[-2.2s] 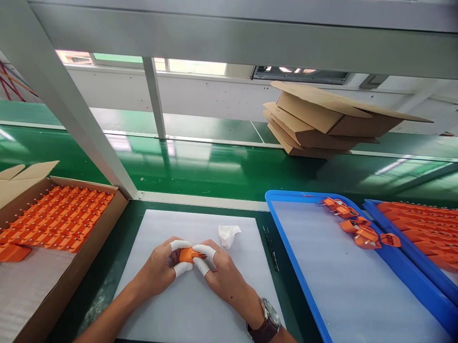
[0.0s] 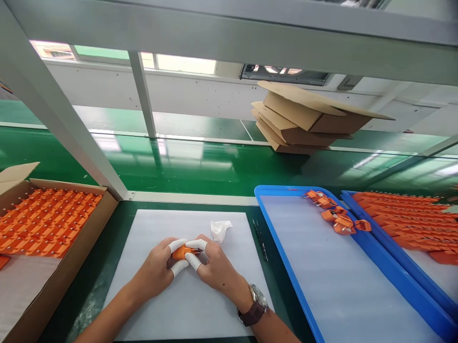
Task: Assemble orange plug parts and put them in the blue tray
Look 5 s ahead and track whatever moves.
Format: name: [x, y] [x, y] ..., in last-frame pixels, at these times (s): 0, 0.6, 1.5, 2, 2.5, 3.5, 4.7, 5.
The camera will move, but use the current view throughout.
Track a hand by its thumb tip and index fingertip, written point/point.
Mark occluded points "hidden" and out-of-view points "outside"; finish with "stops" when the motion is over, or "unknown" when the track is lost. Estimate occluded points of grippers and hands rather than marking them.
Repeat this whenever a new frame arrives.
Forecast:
orange plug adapter: [182, 252] [176, 242] [176, 241] [177, 244] [179, 243] [179, 243] [181, 245] [184, 246]
white wiping cloth: [220, 230] [211, 239] [187, 252] [196, 243] [190, 249] [192, 249] [190, 254] [197, 245]
left hand: [185, 259]/[191, 244] [181, 252]/[179, 228] [181, 250]/[179, 232] [183, 251]/[181, 235] [185, 253]/[184, 235] [185, 255]/[180, 238] [183, 254]/[186, 234] [183, 257]/[188, 233]
right hand: [189, 255]/[184, 249] [214, 240]/[200, 236] [197, 259]/[184, 255] [205, 249]/[192, 243] [203, 257]/[187, 250] [201, 252]/[187, 244] [200, 257]/[186, 249] [203, 249]/[193, 239]

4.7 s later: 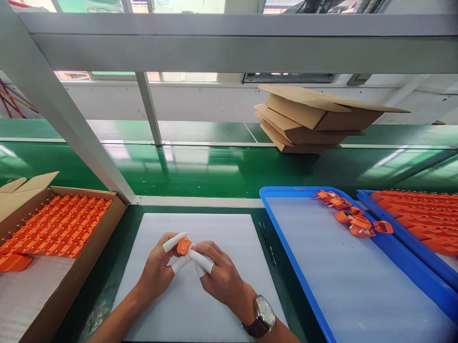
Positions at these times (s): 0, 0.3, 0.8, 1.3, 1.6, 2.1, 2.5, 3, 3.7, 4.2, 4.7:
orange plug adapter: [184, 246] [187, 248] [186, 254] [188, 257] [181, 245] [182, 250] [182, 249] [182, 249] [173, 242] [175, 245] [185, 252]
white wiping cloth: [193, 255] [200, 247] [196, 249] [193, 249] [193, 250] [195, 252] [194, 252] [190, 258] [202, 242] [206, 242] [197, 246]
left hand: [187, 255]/[189, 235] [187, 258]/[191, 235] [188, 262]/[187, 236] [184, 259]/[186, 232] [179, 248]/[180, 229] [187, 256]/[190, 237] [186, 256]/[187, 238] [184, 254]/[186, 240] [176, 242]/[171, 225] [166, 240]/[156, 219] [186, 259]/[186, 233]
right hand: [203, 259]/[188, 249] [206, 251]/[194, 240] [202, 255]/[191, 244] [199, 254]/[186, 245] [202, 255]/[187, 245] [203, 256]/[187, 245] [202, 255]/[188, 245] [197, 261]/[182, 254] [213, 246]/[199, 234] [211, 252]/[203, 247] [202, 255]/[189, 245]

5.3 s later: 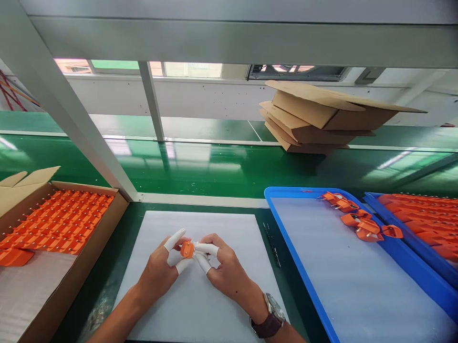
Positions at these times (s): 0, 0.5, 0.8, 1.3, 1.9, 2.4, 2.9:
orange plug adapter: [187, 250] [186, 249] [184, 249] [187, 250] [132, 273] [2, 279] [17, 280]
white wiping cloth: [200, 252] [200, 257] [205, 243] [205, 248] [202, 247] stops
left hand: [186, 254]/[185, 229] [185, 254]/[186, 229] [183, 254]/[189, 233] [183, 252]/[188, 237] [118, 278]/[128, 260] [3, 276]/[3, 275] outside
right hand: [202, 259]/[193, 255] [205, 260]/[193, 256] [212, 249]/[200, 244] [208, 252]/[200, 250] [213, 254]/[202, 252] [214, 255]/[205, 254] [213, 253]/[202, 250]

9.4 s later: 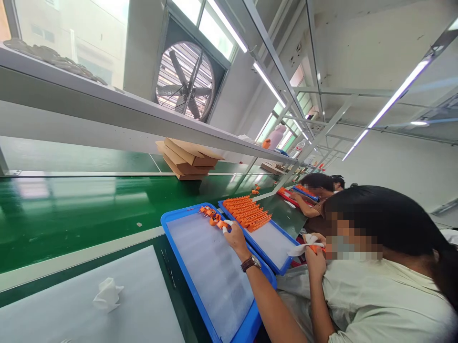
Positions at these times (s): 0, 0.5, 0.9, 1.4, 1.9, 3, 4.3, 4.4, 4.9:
orange plug adapter: hidden [158, 275] outside outside [37, 338] [44, 337] [43, 341] outside outside

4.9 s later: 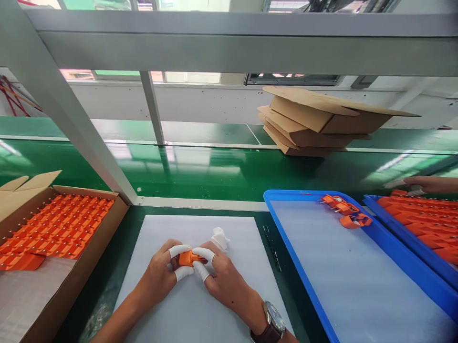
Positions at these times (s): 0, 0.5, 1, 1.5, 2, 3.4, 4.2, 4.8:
white wiping cloth: [220, 238] [220, 238] [220, 238] [220, 238] hidden [191, 268] [190, 267] [197, 257]
orange plug adapter: [189, 258] [188, 259] [188, 258] [188, 261] [184, 254] [179, 252] [181, 252] [182, 256]
left hand: [191, 265]/[193, 250] [190, 267]/[194, 250] [189, 264]/[194, 251] [191, 268]/[194, 254] [188, 264]/[186, 248] [187, 260]/[185, 243] [182, 257]/[186, 243] [175, 258]/[178, 262]
right hand: [201, 265]/[189, 256] [200, 263]/[190, 256] [200, 263]/[189, 255] [197, 264]/[190, 258] [206, 256]/[203, 236] [198, 272]/[185, 257] [203, 269]/[183, 256] [207, 262]/[189, 256]

